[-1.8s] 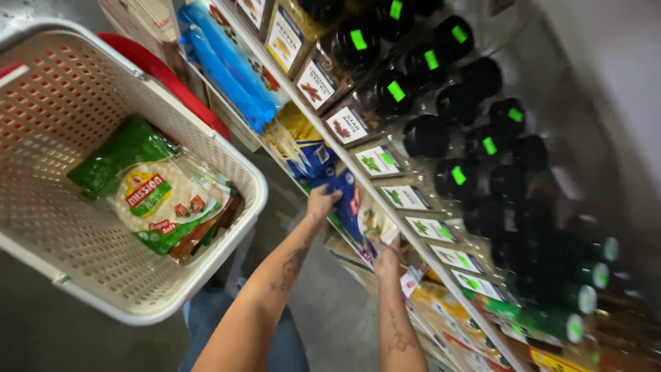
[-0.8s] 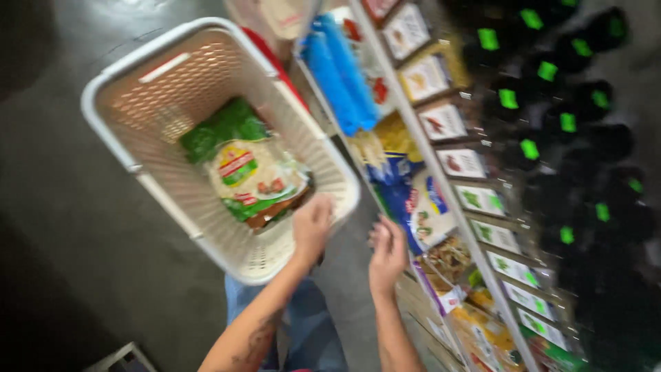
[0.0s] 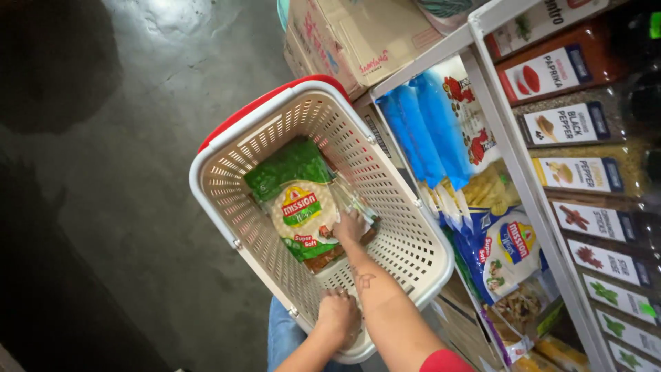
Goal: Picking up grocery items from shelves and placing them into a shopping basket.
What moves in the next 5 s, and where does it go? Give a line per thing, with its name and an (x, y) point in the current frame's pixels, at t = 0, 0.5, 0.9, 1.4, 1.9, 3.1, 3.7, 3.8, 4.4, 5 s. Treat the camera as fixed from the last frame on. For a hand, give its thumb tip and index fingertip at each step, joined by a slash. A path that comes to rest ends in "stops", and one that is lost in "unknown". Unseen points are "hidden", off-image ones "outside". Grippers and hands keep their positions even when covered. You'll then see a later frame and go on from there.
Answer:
green Mission wraps pack: (303, 202) (400, 323) outside outside outside outside hidden hidden hidden hidden
left hand: (349, 316)/(342, 305) (293, 286)/(280, 251) outside outside outside outside outside outside outside outside
right hand: (335, 225)/(343, 209) (362, 297)/(364, 293) outside outside outside outside outside outside outside outside

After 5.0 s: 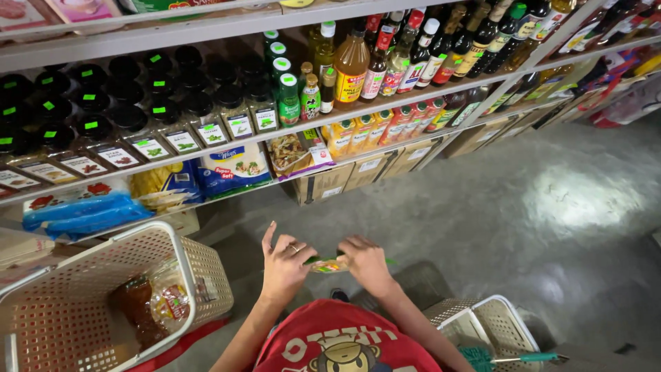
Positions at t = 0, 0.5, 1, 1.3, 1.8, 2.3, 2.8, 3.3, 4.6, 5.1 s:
left hand: (315, 262)/(313, 257) (323, 275)/(321, 247) (306, 265)/(307, 259) (294, 266)/(299, 259) (296, 257)/(292, 249) (321, 265)/(315, 259) (323, 266)/(316, 262) (326, 266)/(314, 261) (314, 258)/(310, 255) (329, 269)/(322, 250)
right hand: (343, 258)/(343, 251) (340, 266)/(334, 261) (342, 260)/(343, 254) (349, 254)/(350, 249) (353, 250)/(355, 244) (335, 258)/(337, 247) (332, 267)/(342, 251) (353, 248)/(362, 232) (349, 256)/(357, 254) (339, 259)/(340, 252)

